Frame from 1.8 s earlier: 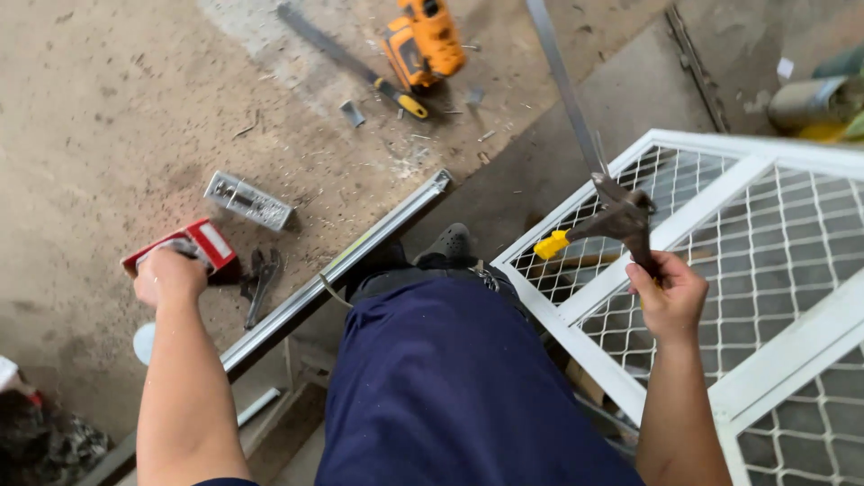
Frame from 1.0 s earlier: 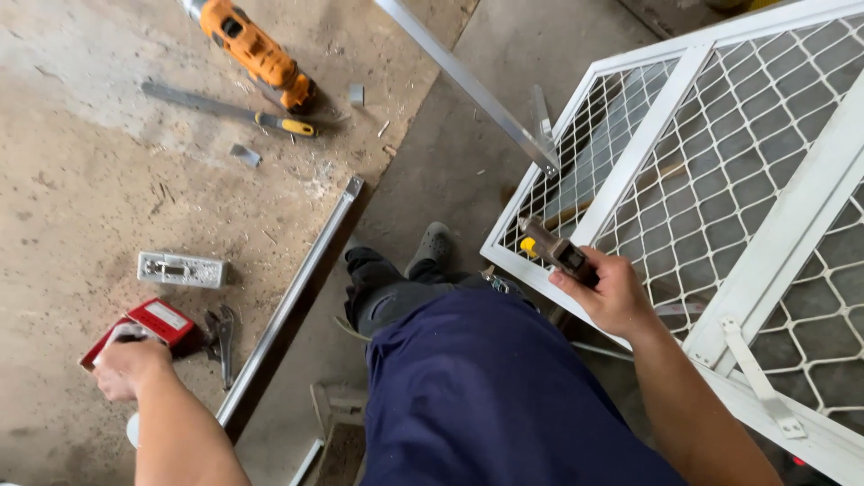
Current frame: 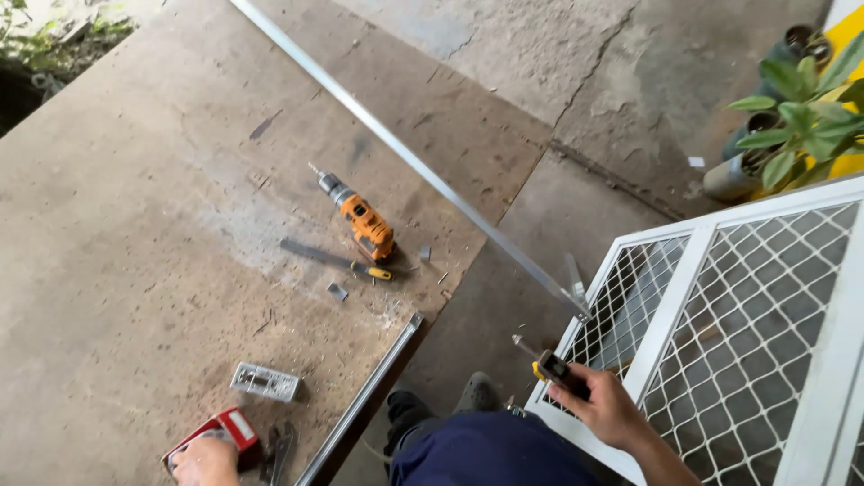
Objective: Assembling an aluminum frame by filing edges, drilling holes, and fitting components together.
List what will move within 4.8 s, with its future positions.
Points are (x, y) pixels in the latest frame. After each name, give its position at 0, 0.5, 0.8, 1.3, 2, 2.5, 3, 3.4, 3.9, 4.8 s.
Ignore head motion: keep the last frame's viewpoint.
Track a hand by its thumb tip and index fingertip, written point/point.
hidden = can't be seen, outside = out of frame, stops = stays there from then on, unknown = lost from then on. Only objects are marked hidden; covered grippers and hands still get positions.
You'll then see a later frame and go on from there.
hand rivet gun with yellow grips: (553, 370) (564, 367) (520, 371) (519, 416) (548, 424) (411, 379) (361, 340) (360, 338) (374, 341) (368, 358)
long aluminum profile with yellow lettering: (354, 409) (354, 409) (354, 409) (354, 409) (354, 409) (354, 409) (246, 478) (262, 483) (268, 484) outside
small metal rivet: hidden hidden hidden (469, 418) (502, 415) (425, 369) hidden hidden hidden hidden
left hand: (220, 445)/(209, 454) (212, 391)/(204, 391) (345, 390)/(334, 384) (478, 428)/(478, 405) (484, 411)/(498, 401) (429, 372)/(439, 363) (401, 366)/(387, 344) (402, 366)/(391, 348) (390, 353)/(387, 345) (400, 324)/(418, 342)
right hand: (549, 391)/(546, 388) (550, 387)/(547, 386) (520, 396)/(528, 394) (519, 431)/(522, 428) (543, 437)/(541, 434) (453, 413)/(448, 365) (405, 348)/(417, 348) (396, 341)/(407, 343) (405, 347)/(425, 342) (418, 393)/(438, 395)

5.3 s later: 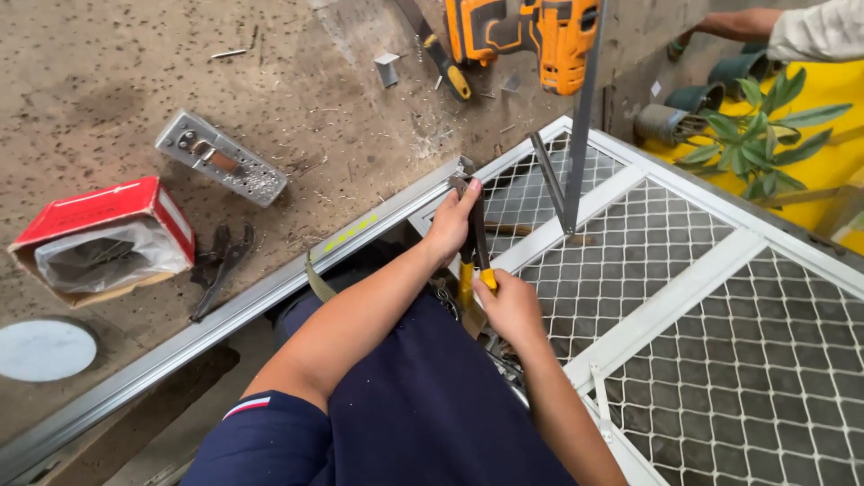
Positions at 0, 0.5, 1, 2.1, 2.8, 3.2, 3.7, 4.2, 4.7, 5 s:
hand rivet gun with yellow grips: (477, 243) (469, 245) (478, 243) (570, 234) (592, 73) (607, 76) stops
long aluminum profile with yellow lettering: (236, 311) (236, 311) (236, 311) (218, 323) (206, 371) (186, 405) (273, 477) outside outside outside
left hand: (475, 180)/(477, 201) (476, 183)/(479, 198) (488, 180)/(489, 193) (405, 213)/(414, 190) (444, 231)/(428, 215) (446, 246)/(432, 232) (541, 368)/(519, 358) outside outside outside
right hand: (475, 282)/(487, 291) (452, 270)/(455, 283) (452, 270)/(457, 273) (554, 266)/(555, 292) (515, 1)/(535, 15) unknown

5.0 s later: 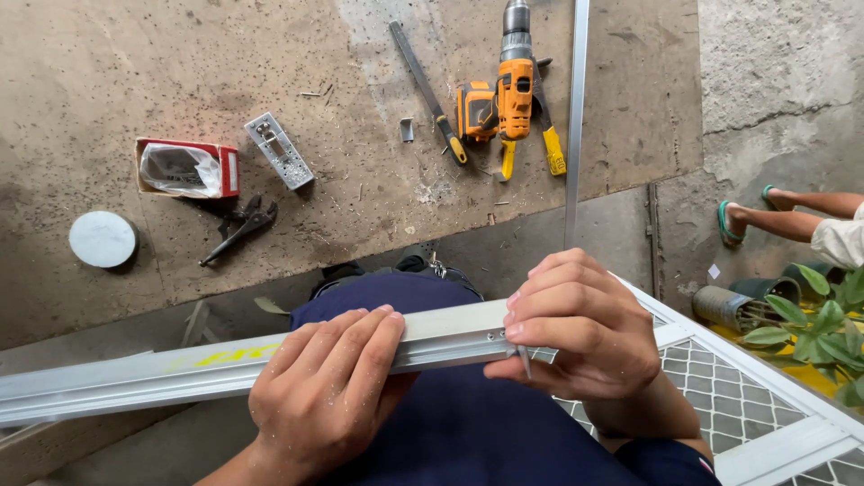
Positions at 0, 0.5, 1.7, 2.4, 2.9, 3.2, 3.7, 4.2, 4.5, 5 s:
long aluminum profile with yellow lettering: (189, 374) (228, 376) (223, 355) (236, 349) (235, 353) (239, 358) (285, 362) (302, 372) (272, 383) (207, 383)
left hand: (415, 365)/(396, 322) (474, 395)/(455, 354) (480, 392)/(471, 347) (534, 413)/(478, 359) (536, 445)/(509, 354) (534, 453)/(508, 366) outside/(481, 401) outside/(517, 407) outside/(514, 428) (519, 460)/(475, 386)
right hand: (487, 372)/(514, 333) (490, 379)/(502, 358) (535, 415)/(540, 298) (550, 405)/(526, 317) (539, 390)/(523, 382) (546, 380)/(521, 387) (584, 370)/(564, 379) (558, 423)/(543, 424) (539, 404)/(535, 417) (582, 365)/(586, 331)

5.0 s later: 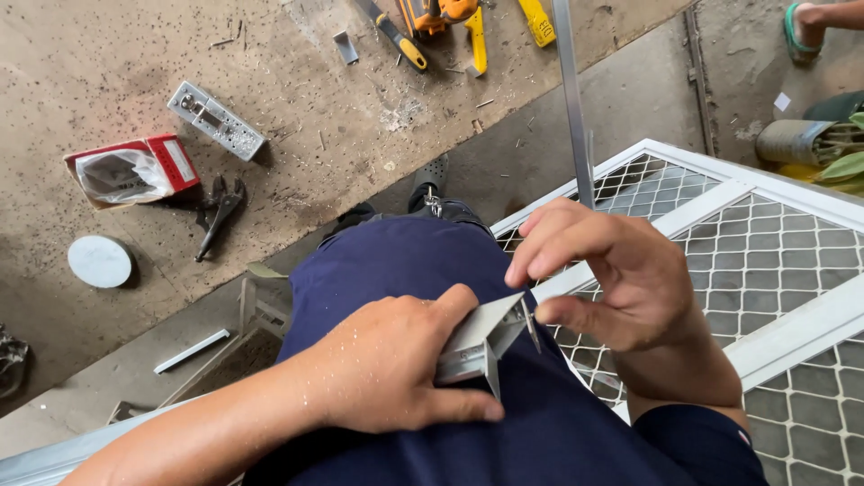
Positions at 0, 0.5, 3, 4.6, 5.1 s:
long aluminum profile with yellow lettering: (121, 432) (98, 400) hidden outside (321, 55)
left hand: (504, 416)/(449, 343) (429, 298)/(430, 238) unknown
right hand: (541, 315)/(541, 272) (463, 257)/(459, 229) (128, 167)/(149, 160) (429, 232)/(414, 195) (427, 251)/(429, 218)

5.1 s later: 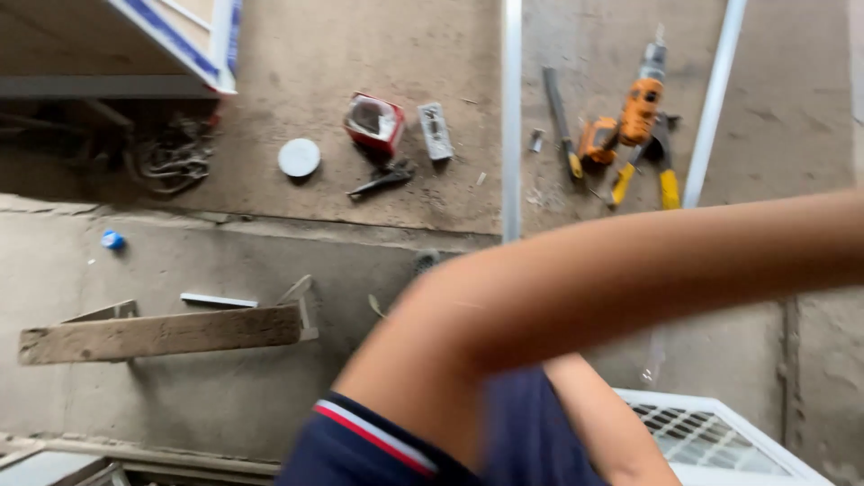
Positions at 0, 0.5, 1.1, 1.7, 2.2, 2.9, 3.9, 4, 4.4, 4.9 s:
long aluminum profile with yellow lettering: (512, 121) (511, 135) (501, 52) (510, 99) (502, 127) (491, 194) (494, 221) (494, 220) (494, 218) (490, 225)
orange cordless drill: (637, 111) (637, 111) (637, 111) (637, 111) (650, 103) (520, 243) (514, 234) (514, 233) (513, 230) (506, 228)
left hand: outside (323, 266)/(322, 278) (464, 123)/(466, 103) (511, 173)/(515, 177) (506, 172)/(506, 177) (494, 180)/(501, 182) (491, 213)/(502, 204) (493, 211)/(503, 204) (499, 206)/(502, 204) (498, 213)/(500, 213)
right hand: (486, 291)/(501, 273) (503, 253)/(513, 248) (496, 120)/(492, 131) (562, 193)/(590, 190) (624, 117)/(618, 125) (498, 254)/(506, 255) (494, 241)/(497, 242) (492, 241)/(497, 240) (491, 238)/(496, 235) (489, 235)/(496, 231)

